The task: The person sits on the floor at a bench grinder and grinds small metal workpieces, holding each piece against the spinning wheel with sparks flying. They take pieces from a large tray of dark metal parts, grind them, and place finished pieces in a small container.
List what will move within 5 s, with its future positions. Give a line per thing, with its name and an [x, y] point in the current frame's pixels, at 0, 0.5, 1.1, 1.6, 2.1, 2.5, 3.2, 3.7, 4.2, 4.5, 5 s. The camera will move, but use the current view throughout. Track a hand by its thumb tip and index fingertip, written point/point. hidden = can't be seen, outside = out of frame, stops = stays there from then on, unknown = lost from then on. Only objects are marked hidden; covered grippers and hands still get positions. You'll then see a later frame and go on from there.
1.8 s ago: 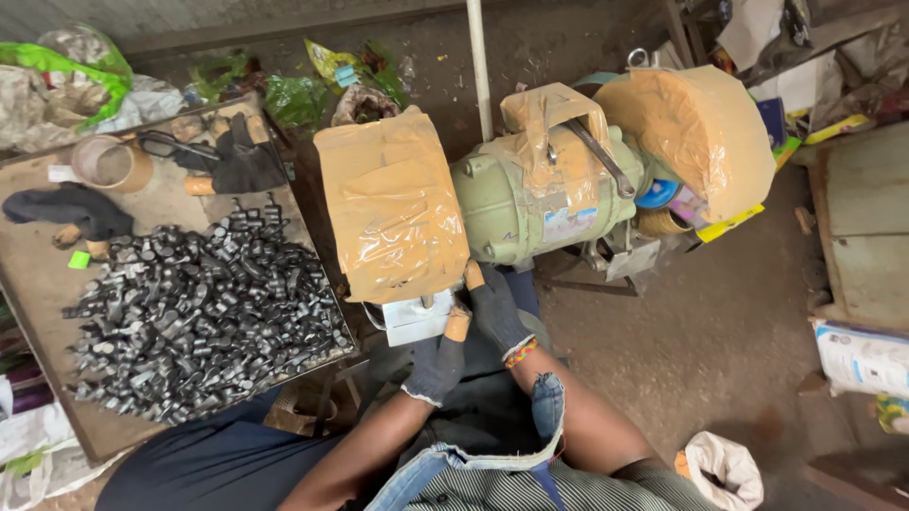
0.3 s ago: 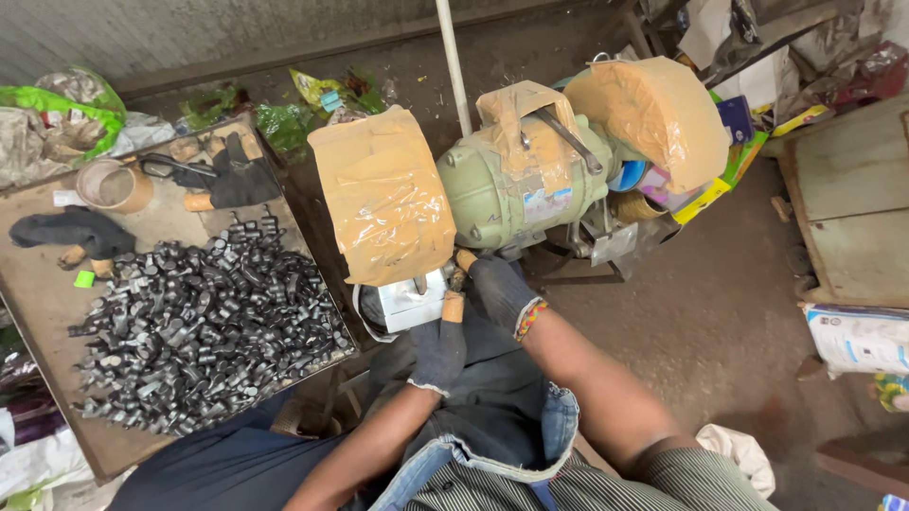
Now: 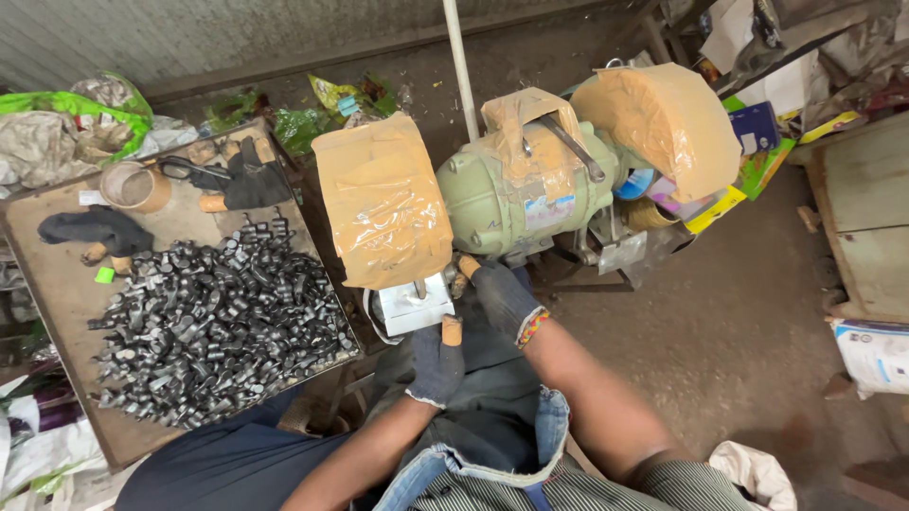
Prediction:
left hand: [452, 312]/[456, 304] [460, 312]/[445, 286] [455, 314]/[446, 289] [453, 312]/[453, 291] [455, 308]/[450, 289] [452, 307]/[455, 294] [449, 307]/[451, 293] [448, 312]/[446, 293] [448, 321]/[445, 300] [450, 316]/[453, 302] [450, 314]/[457, 294]
right hand: [458, 255]/[448, 269] [462, 275]/[454, 253] [450, 257]/[443, 250] [446, 241]/[440, 237] [435, 241]/[432, 232] [430, 243]/[425, 227] [430, 237]/[424, 238] [436, 265]/[425, 238] [429, 270]/[423, 263] [430, 276]/[428, 258] [431, 276]/[423, 250]

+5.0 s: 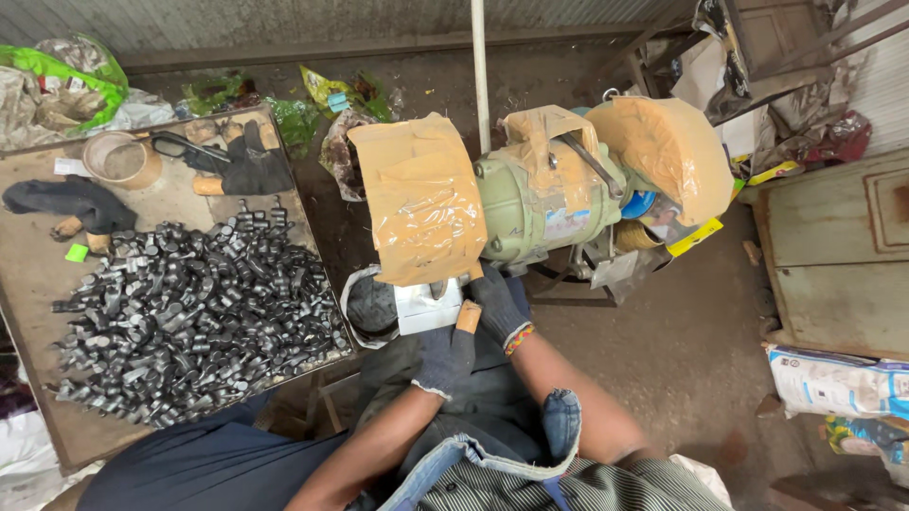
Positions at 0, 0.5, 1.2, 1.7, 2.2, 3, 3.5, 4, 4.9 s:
steel ring spanner: [591, 160] [591, 160] [591, 160] [591, 160] [591, 160] [582, 216] [515, 408] [422, 350] hidden
left hand: [472, 309]/[475, 291] [479, 301]/[480, 289] [464, 318]/[471, 292] [467, 319]/[469, 293] [513, 382]/[498, 375] [617, 241]/[621, 210] [537, 410]/[538, 381] [435, 351]/[429, 321] [414, 264]/[421, 250]
right hand: [456, 271]/[450, 245] [453, 279]/[455, 239] [460, 264]/[452, 251] [466, 263]/[459, 277] [472, 253]/[460, 265] [468, 259]/[458, 254] [468, 243]/[464, 267] [471, 249]/[461, 261] [467, 257]/[464, 276]

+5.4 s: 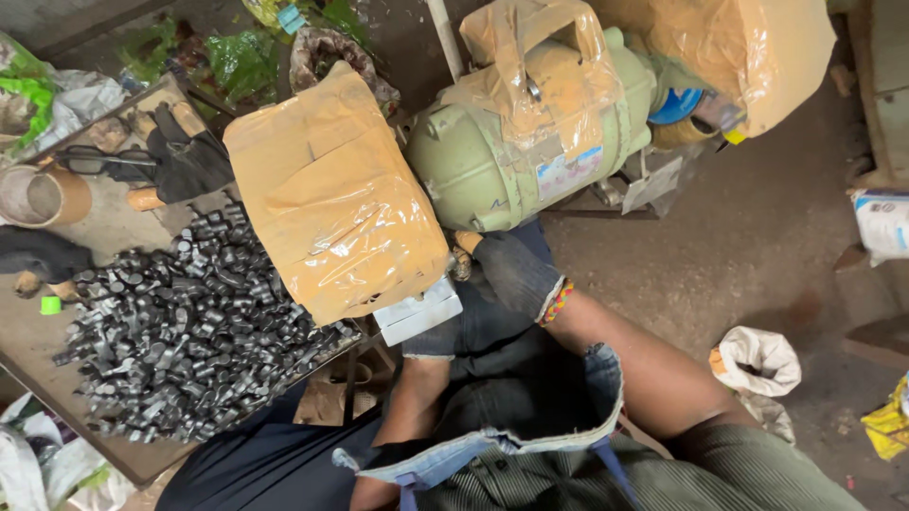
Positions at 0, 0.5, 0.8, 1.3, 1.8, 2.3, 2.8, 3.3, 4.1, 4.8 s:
left hand: [399, 262]/[406, 239] [408, 268]/[418, 242] [404, 276]/[414, 247] [392, 294]/[401, 266] [395, 291]/[405, 263] [404, 280]/[409, 252] [433, 258]/[428, 239] stops
right hand: [460, 235]/[463, 265] [459, 235]/[457, 260] [455, 233]/[452, 250] [456, 230]/[453, 252] [455, 231]/[460, 260] [456, 232]/[458, 257] [456, 233]/[458, 261] [461, 236]/[461, 265] [467, 237]/[459, 240] [452, 239]/[450, 233]

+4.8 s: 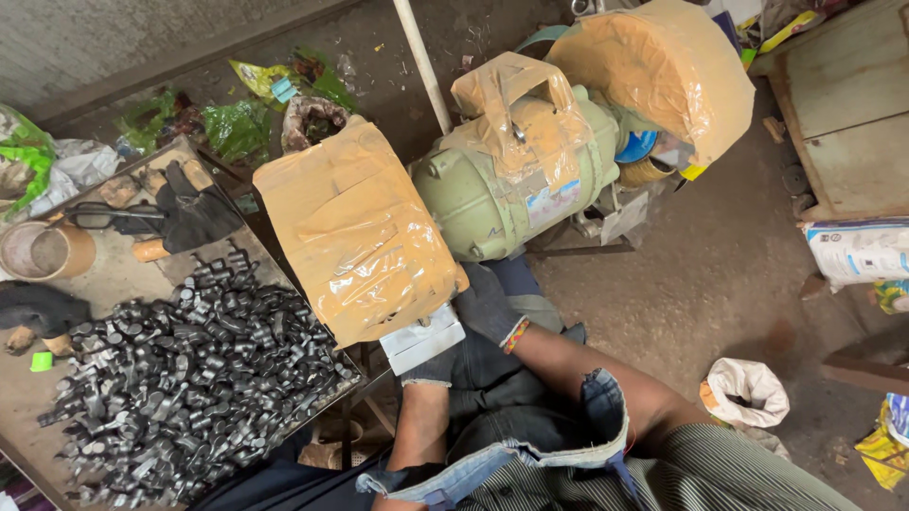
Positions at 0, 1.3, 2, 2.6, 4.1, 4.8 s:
left hand: [436, 289]/[432, 278] [437, 290]/[432, 278] [434, 280]/[428, 265] [433, 282]/[424, 265] [401, 308]/[409, 289] [422, 319]/[410, 301]
right hand: [449, 275]/[447, 270] [462, 274]/[453, 271] [468, 288]/[455, 272] [463, 270]/[464, 275] [540, 108]/[557, 91] [594, 165]/[605, 133]

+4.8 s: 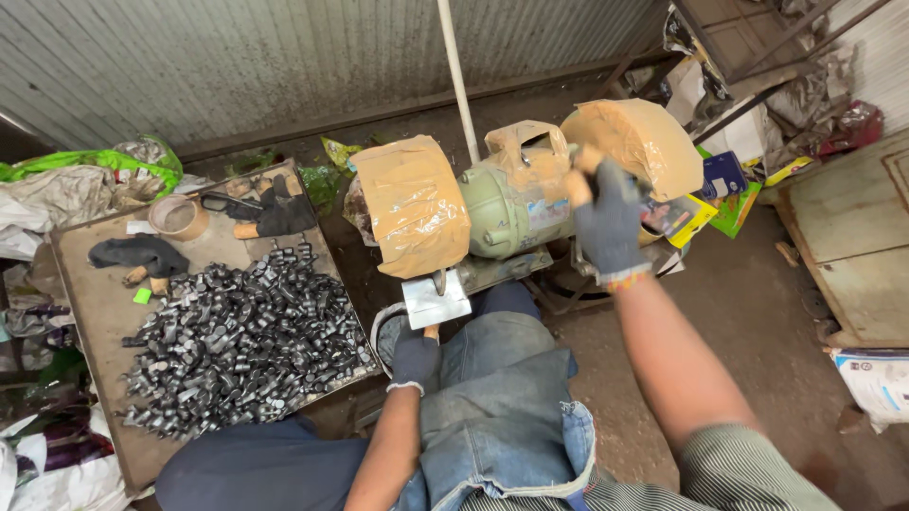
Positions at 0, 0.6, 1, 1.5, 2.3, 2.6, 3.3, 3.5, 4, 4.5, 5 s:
steel ring spanner: hidden hidden [467, 346] [501, 278] [564, 155] stops
left hand: [437, 308]/[429, 298] [451, 310]/[447, 313] [457, 374]/[448, 369] [452, 372]/[412, 329] [439, 414]/[416, 401] [460, 437]/[431, 413] [423, 440]/[418, 415] [394, 444]/[360, 420] outside outside outside
right hand: [572, 178]/[581, 160] [508, 379]/[512, 361] [493, 364]/[511, 327] [611, 232]/[619, 221] [589, 261]/[600, 239] [517, 387]/[545, 348] [523, 381]/[513, 360] [499, 362]/[495, 338] [557, 418]/[593, 385] [580, 451]/[592, 421] [495, 421]/[506, 400]

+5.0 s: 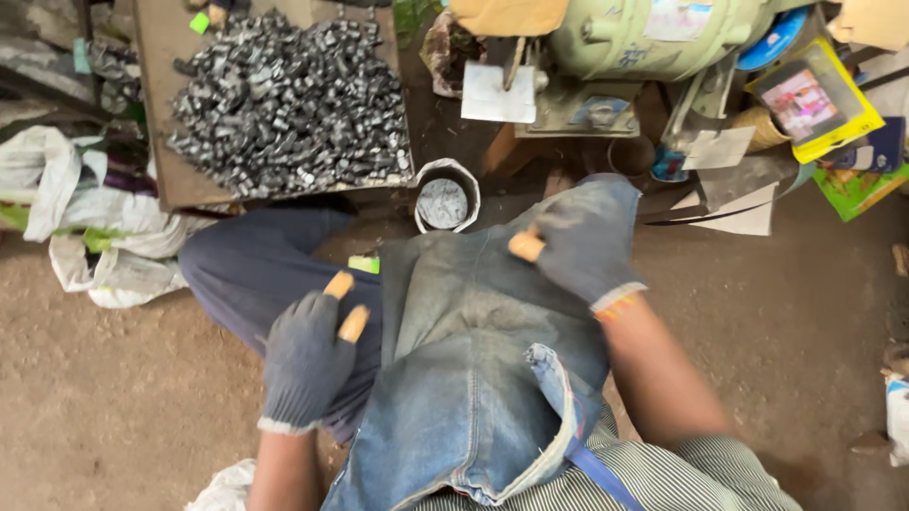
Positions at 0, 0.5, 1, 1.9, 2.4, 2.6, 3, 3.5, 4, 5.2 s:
small dark metal workpiece: hidden hidden hidden hidden [408, 134] [483, 133] [482, 121] [481, 136] [478, 132] hidden
left hand: [361, 315]/[341, 303] [460, 271]/[450, 255] [463, 262]/[448, 252] [351, 117]/[312, 100] [404, 136]/[392, 109] [461, 137]/[458, 103] [472, 152]/[479, 109] [497, 154]/[508, 130] [495, 138]/[506, 125] [522, 110]/[523, 93]
right hand: [518, 246]/[538, 232] [607, 106]/[589, 133] [580, 129]/[598, 132] [549, 205]/[560, 193] [530, 164]/[517, 145] [499, 152]/[500, 115] [524, 177]/[480, 134] [493, 165]/[471, 153] [496, 207]/[476, 155] [564, 186]/[516, 189]

